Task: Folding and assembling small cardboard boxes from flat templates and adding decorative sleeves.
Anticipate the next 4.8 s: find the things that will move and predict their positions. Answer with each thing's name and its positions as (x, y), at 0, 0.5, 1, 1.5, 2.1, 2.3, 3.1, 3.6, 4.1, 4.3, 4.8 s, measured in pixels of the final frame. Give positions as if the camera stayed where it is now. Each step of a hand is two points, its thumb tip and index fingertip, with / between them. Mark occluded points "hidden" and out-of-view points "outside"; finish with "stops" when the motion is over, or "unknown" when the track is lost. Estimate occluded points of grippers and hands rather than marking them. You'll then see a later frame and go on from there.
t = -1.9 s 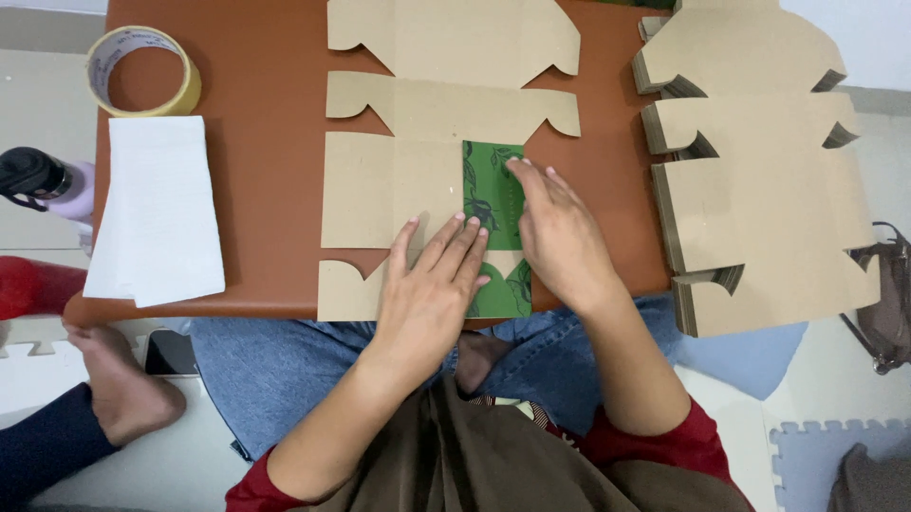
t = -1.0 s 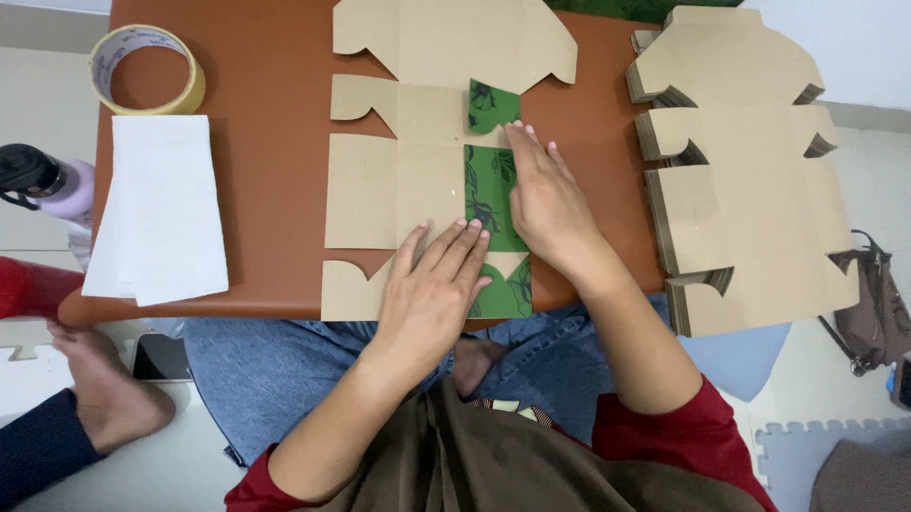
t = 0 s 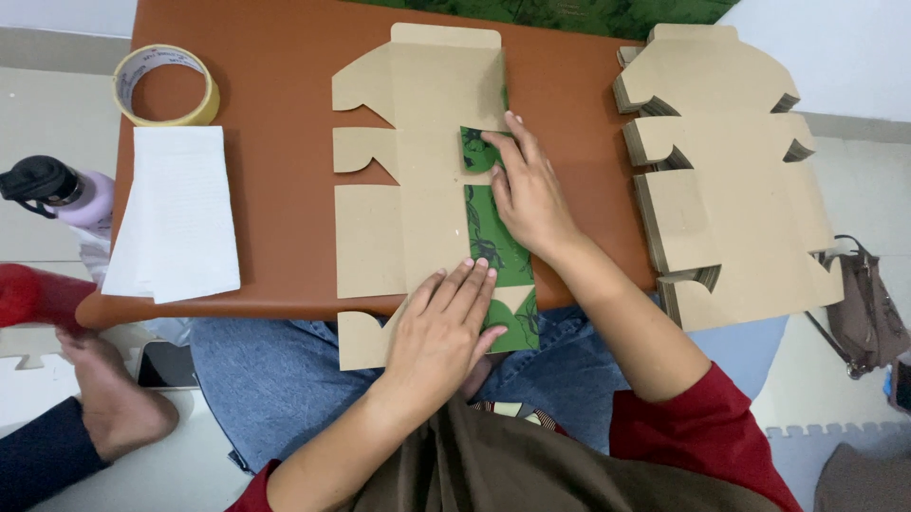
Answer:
green and kraft floral cardboard box: (447, 196) (444, 195) (448, 196) (448, 197) (462, 171) (467, 168) (467, 175) (469, 173) (471, 173) (472, 173) (488, 170)
left hand: (507, 329)/(493, 276) (503, 329)/(490, 273) (504, 329)/(493, 273) (514, 318)/(501, 260) (483, 322)/(511, 262) (491, 317)/(515, 256) (399, 330)/(365, 297) (472, 347)/(463, 286) (443, 290)/(422, 275) (443, 291)/(427, 266) (452, 292)/(464, 249)
right hand: (498, 171)/(482, 134) (447, 110)/(457, 77) (453, 109)/(482, 68) (507, 268)/(508, 201) (520, 254)/(519, 203) (526, 251)/(518, 206) (498, 327)/(506, 246) (493, 326)/(503, 243) (504, 306)/(504, 243) (504, 305)/(505, 242) (491, 300)/(480, 243)

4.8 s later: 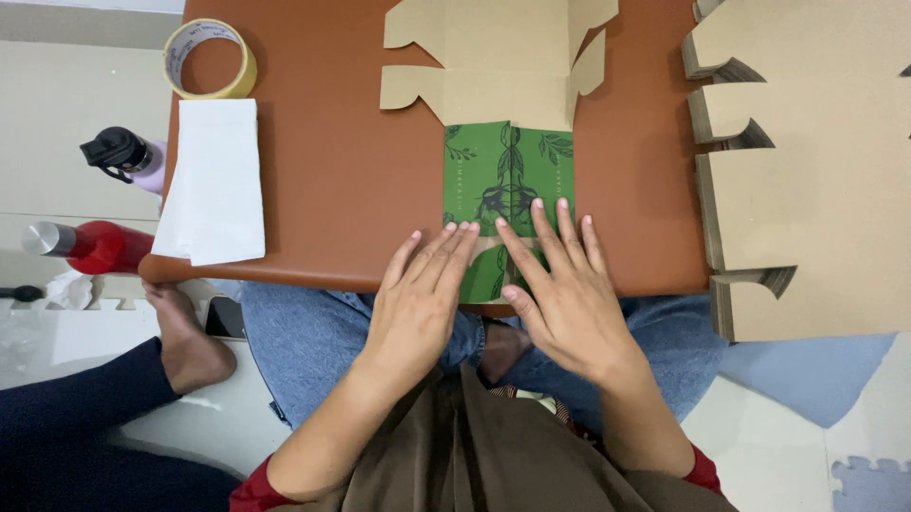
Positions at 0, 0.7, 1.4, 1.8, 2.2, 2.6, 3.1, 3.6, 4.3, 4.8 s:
green and kraft floral cardboard box: (508, 145) (507, 146) (512, 144) (510, 139) (511, 137) (513, 138) (514, 141) (499, 144) (476, 151) (472, 152)
left hand: (461, 275)/(476, 231) (478, 193)/(469, 136) (479, 187)/(449, 99) (473, 124)/(464, 76) (468, 128)/(471, 68) (485, 102)/(477, 45) (497, 41)/outside (434, 77)/(411, 37) (507, 247)/(527, 184) (550, 220)/(548, 225)
right hand: (504, 287)/(497, 224) (489, 281)/(486, 222) (493, 281)/(489, 221) (490, 281)/(491, 221) (490, 281)/(492, 220) (489, 282)/(494, 222) (469, 304)/(492, 220) (576, 296)/(565, 273) (642, 234)/(661, 195) (646, 237)/(631, 239)

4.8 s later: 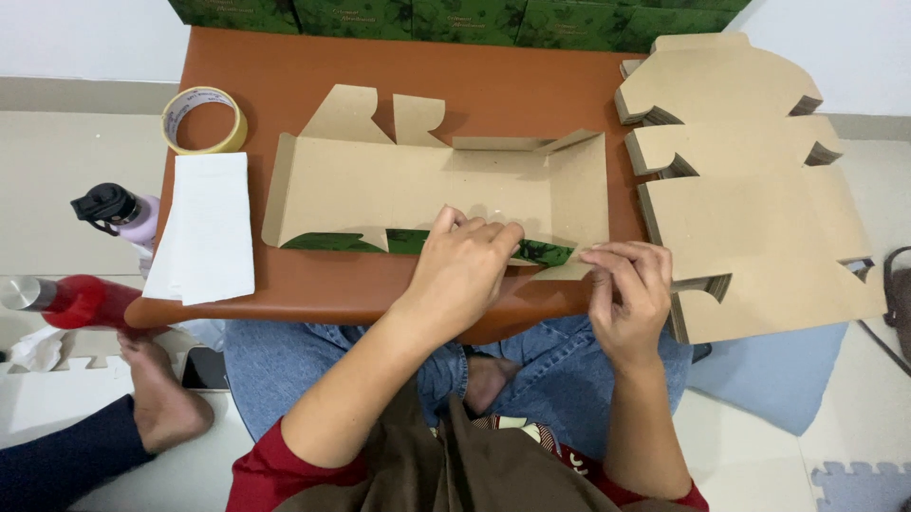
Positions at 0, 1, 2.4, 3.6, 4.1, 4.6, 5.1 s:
green and kraft floral cardboard box: (441, 189) (431, 187) (471, 190) (460, 199) (456, 199) (461, 196) (462, 193)
left hand: (512, 243)/(512, 249) (502, 241)/(506, 244) (394, 261)/(410, 230) (414, 302)/(407, 303) (418, 303)/(411, 305) (431, 292)/(440, 290) (431, 282)/(433, 271)
right hand: (596, 254)/(583, 256) (565, 248)/(558, 243) (535, 327)/(547, 319) (462, 290)/(452, 270) (458, 288)/(446, 261) (451, 290)/(434, 263) (566, 240)/(549, 231)

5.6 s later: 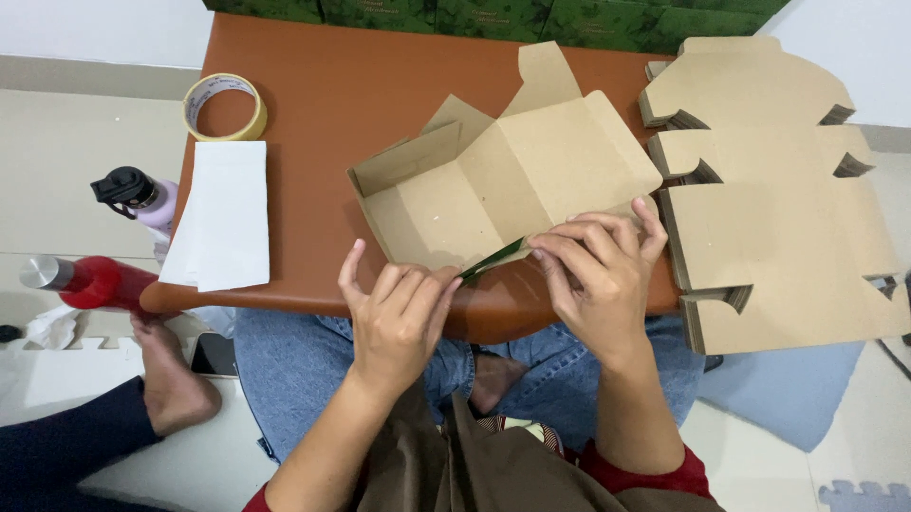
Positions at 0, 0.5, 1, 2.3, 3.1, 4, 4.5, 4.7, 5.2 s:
green and kraft floral cardboard box: (491, 192) (480, 185) (466, 202) (477, 192) (470, 167) (470, 167) (470, 167) (470, 167) (489, 177)
white folded paper napkin: (232, 213) (232, 213) (232, 213) (232, 213) (191, 227) (462, 213) (509, 218) (507, 225) (505, 231)
left hand: (454, 278)/(454, 272) (455, 278)/(458, 272) (403, 302)/(426, 261) (447, 255)/(452, 255) (166, 299)/(174, 280) (415, 229)/(418, 211) (449, 221)/(461, 225) (454, 227)/(468, 233) (515, 303)/(505, 272)
right hand: (535, 241)/(532, 246) (497, 256)/(481, 264) (544, 249)/(526, 222) (482, 286)/(466, 267) (256, 307)/(243, 289) (558, 169)/(550, 171) (545, 185)/(555, 201) (533, 176)/(547, 205) (579, 193)/(572, 195)

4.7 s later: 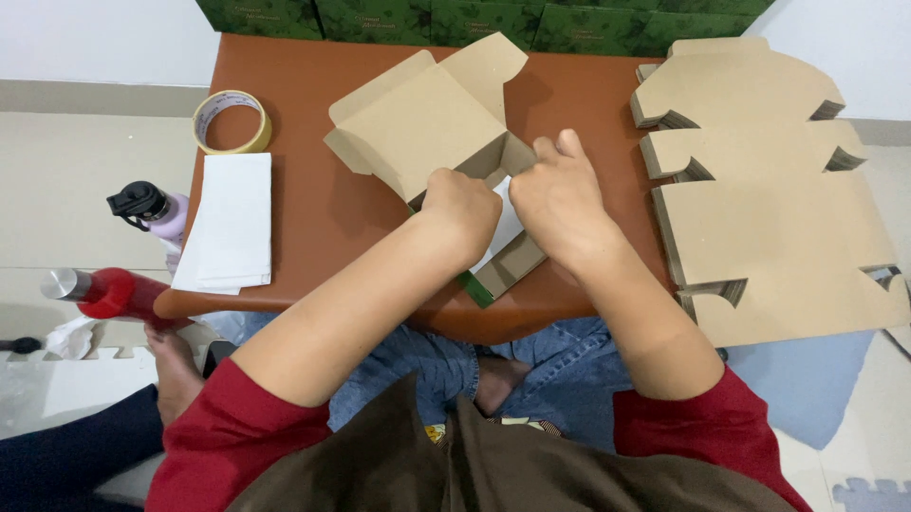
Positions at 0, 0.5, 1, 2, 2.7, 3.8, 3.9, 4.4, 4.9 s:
green and kraft floral cardboard box: (463, 164) (479, 178) (495, 193) (500, 224) (501, 216) stops
left hand: (451, 229)/(465, 235) (507, 298)/(496, 268) (465, 216)/(423, 208) (405, 206)/(409, 181) (424, 252)/(428, 187) (436, 273)/(443, 268) (433, 270)/(438, 269) stops
right hand: (526, 178)/(540, 205) (568, 192)/(562, 194) (586, 185)/(587, 165) (608, 221)/(609, 174) (582, 265)/(571, 195) (563, 268)/(557, 262) (556, 272)/(553, 264) (564, 265)/(561, 262) (567, 263)/(561, 265)

